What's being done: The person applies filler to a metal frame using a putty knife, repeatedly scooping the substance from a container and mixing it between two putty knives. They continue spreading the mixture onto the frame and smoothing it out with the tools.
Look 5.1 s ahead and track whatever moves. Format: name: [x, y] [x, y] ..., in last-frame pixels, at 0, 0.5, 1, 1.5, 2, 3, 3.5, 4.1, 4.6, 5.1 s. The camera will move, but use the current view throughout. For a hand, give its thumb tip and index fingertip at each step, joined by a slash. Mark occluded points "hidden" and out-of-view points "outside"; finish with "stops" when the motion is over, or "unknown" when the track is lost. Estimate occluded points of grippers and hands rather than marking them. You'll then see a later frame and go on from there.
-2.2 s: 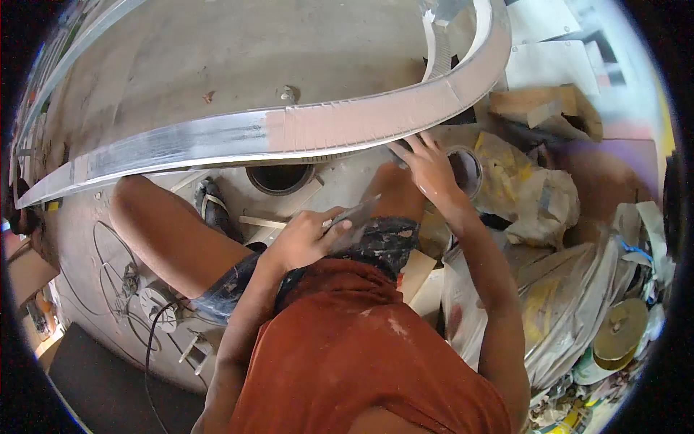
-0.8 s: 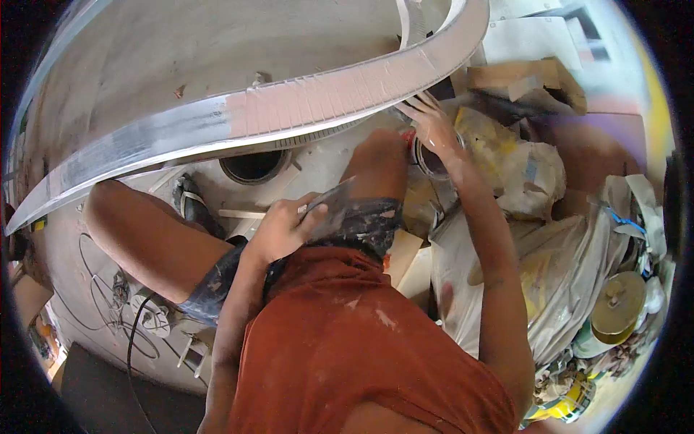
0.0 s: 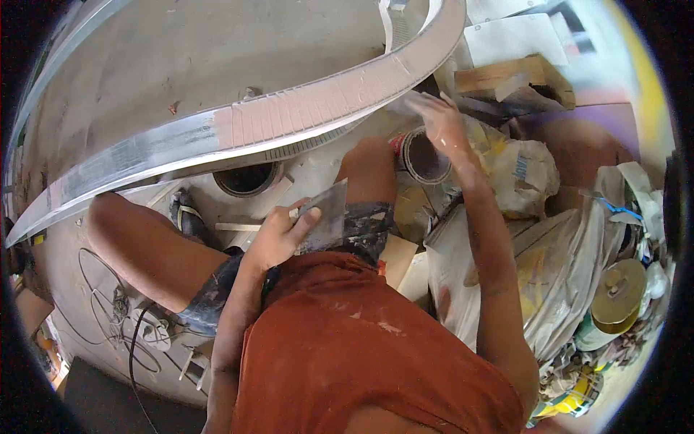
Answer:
wide metal putty knife with pale handle end: [323, 217] [324, 220] [353, 216] [379, 218] [335, 223] [333, 225] [332, 221] [336, 217] [449, 159] [444, 181]
metal putty knife with dark handle: [412, 103] [404, 101] [451, 207] [468, 212] [428, 145] [420, 148] [429, 156] [432, 146] [491, 188] [474, 192]
left hand: [314, 208]/[309, 204] [316, 209]/[314, 214] [340, 188]/[345, 184] [381, 197]/[377, 199] [330, 201]/[338, 198] [324, 208]/[331, 206] [323, 201]/[331, 198] [331, 196]/[341, 193] [444, 135]/[453, 147] [446, 153]/[448, 155]
right hand: [424, 112]/[408, 97] [408, 97]/[406, 101] [466, 204]/[456, 199] [468, 219]/[468, 217] [437, 151]/[438, 147] [421, 151]/[422, 150] [437, 158]/[438, 156] [440, 155]/[442, 149] [491, 205]/[500, 195] [472, 200]/[476, 184]

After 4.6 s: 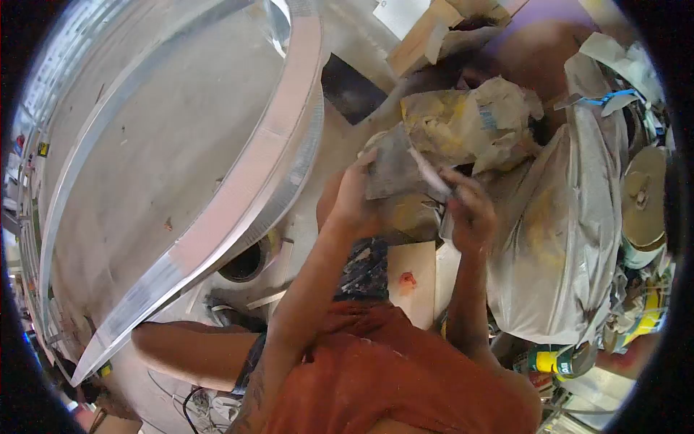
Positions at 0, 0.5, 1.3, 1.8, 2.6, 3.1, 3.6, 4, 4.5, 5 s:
wide metal putty knife with pale handle end: [390, 166] [391, 194] [376, 197] [359, 224] [362, 194] [366, 214] [377, 224] [366, 227] [342, 267] [335, 270]
metal putty knife with dark handle: [434, 179] [431, 185] [425, 238] [407, 167] [405, 217] [473, 235] [437, 229] [425, 253] [427, 289] [413, 289]
left hand: [371, 149]/[391, 151] [375, 169]/[385, 166] [351, 173]/[359, 166] [349, 210]/[361, 215] [342, 208]/[341, 194] [344, 197]/[348, 178] [353, 204]/[357, 188] [347, 207]/[349, 192] [333, 236]/[346, 237] [321, 251]/[335, 254]
right hand: [444, 196]/[445, 182] [435, 192]/[427, 177] [411, 210]/[405, 194] [426, 160]/[419, 152] [419, 216]/[416, 210] [437, 251]/[443, 236] [414, 249]/[429, 220] [400, 251]/[414, 236] [419, 297]/[427, 281] [406, 297]/[423, 283]

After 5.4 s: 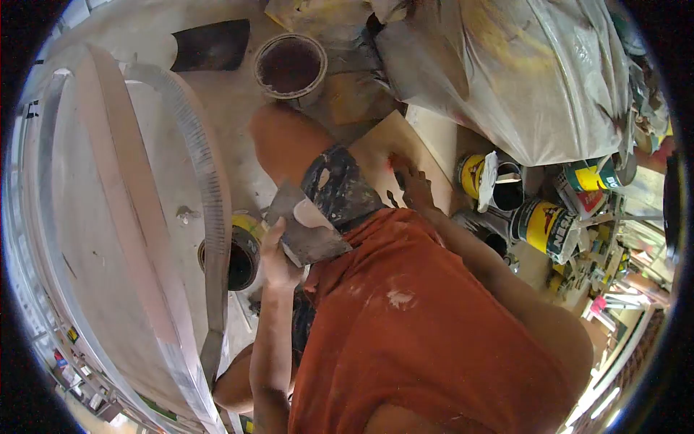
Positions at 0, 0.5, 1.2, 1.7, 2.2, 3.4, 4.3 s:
wide metal putty knife with pale handle end: [303, 225] [334, 189] [234, 166] [233, 197] [230, 232] [202, 281] [225, 267]
metal putty knife with dark handle: [401, 174] [403, 162] [413, 70] [259, 112] [279, 203] [204, 255] [242, 123]
left hand: [276, 216]/[294, 204] [304, 181]/[318, 175] [194, 177]/[221, 147] [203, 210]/[205, 194] [193, 236]/[204, 202] [175, 287]/[191, 268] [174, 286]/[185, 233]
right hand: [409, 187]/[406, 164] [400, 168]/[390, 150] [430, 73]/[420, 42] [261, 82]/[254, 80] [294, 231]/[261, 201] [274, 271]/[231, 293] [254, 165]/[230, 138]

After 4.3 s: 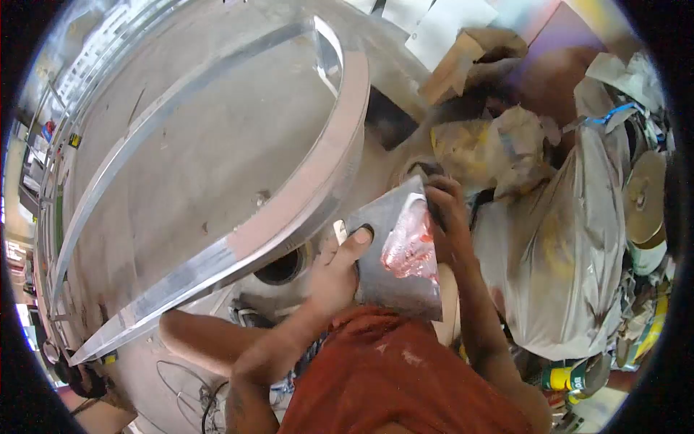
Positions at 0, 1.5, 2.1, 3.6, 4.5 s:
wide metal putty knife with pale handle end: [394, 247] [406, 240] [387, 244] [358, 242] [389, 239]
metal putty knife with dark handle: [432, 201] [467, 182] [455, 225] [399, 276] [467, 164]
left hand: [363, 229]/[376, 216] [392, 250]/[389, 231] [363, 233]/[370, 225] [338, 231]/[355, 222] [380, 251]/[374, 236]
right hand: [416, 222]/[422, 201] [484, 183]/[478, 174] [455, 239]/[456, 218] [402, 293]/[401, 273] [466, 181]/[476, 169]

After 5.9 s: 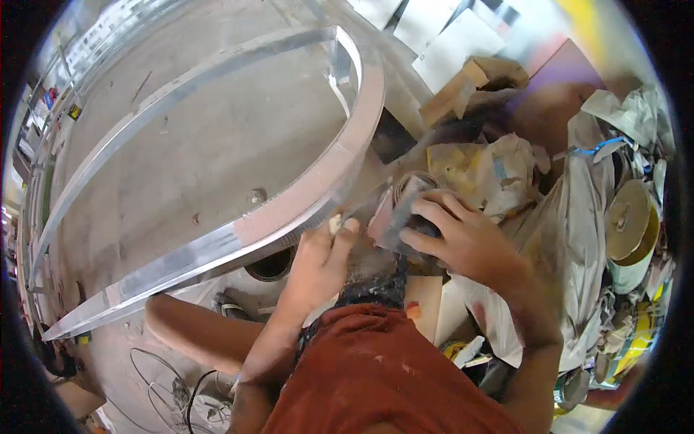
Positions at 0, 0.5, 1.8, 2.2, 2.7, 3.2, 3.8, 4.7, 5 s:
wide metal putty knife with pale handle end: [367, 228] [362, 226] [407, 242] [399, 231] [388, 210] [387, 236] [382, 230] [372, 232] [366, 223]
metal putty knife with dark handle: [407, 217] [417, 219] [444, 239] [446, 283] [442, 251] [479, 208] [432, 241] [409, 231] [416, 241]
left hand: [350, 220]/[351, 224] [347, 218]/[347, 228] [378, 219]/[389, 213] [370, 208]/[382, 202] [363, 205]/[365, 209] [355, 219]/[366, 217] [364, 224]/[372, 221] [360, 229]/[360, 236] [352, 222]/[356, 219]
right hand: [431, 245]/[412, 231] [438, 249]/[417, 234] [402, 231]/[409, 213] [441, 210]/[424, 205] [460, 245]/[452, 234] [468, 228]/[471, 217] [442, 277]/[429, 266] [433, 264]/[419, 252] [435, 267]/[412, 257]

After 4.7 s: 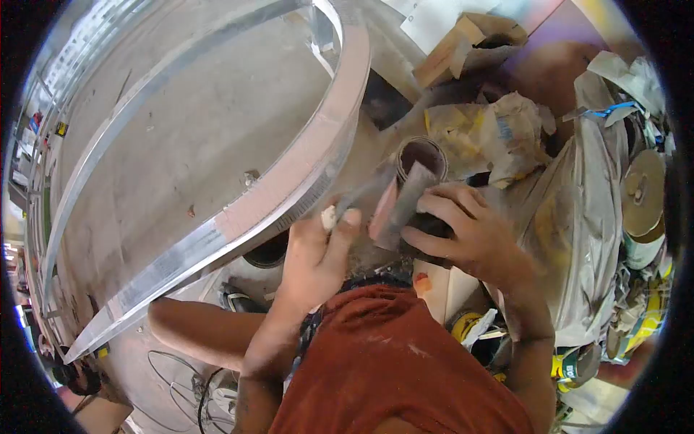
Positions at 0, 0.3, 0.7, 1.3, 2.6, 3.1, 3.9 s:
wide metal putty knife with pale handle end: [367, 215] [358, 206] [369, 213] [378, 173] [396, 199] [396, 183] [377, 257]
metal putty knife with dark handle: [411, 209] [420, 221] [426, 258] [430, 221] [457, 256] [452, 256] [432, 255]
left hand: [352, 213]/[353, 220] [341, 207]/[346, 201] [343, 200]/[354, 189] [354, 185]/[354, 180] [373, 191]/[374, 178] [366, 182]/[366, 167] [340, 241]/[352, 224]
right hand: [442, 247]/[424, 235] [443, 250]/[417, 241] [425, 277]/[421, 272] [450, 220]/[444, 201] [418, 203]/[416, 186] [433, 198]/[421, 173] [426, 270]/[420, 232]

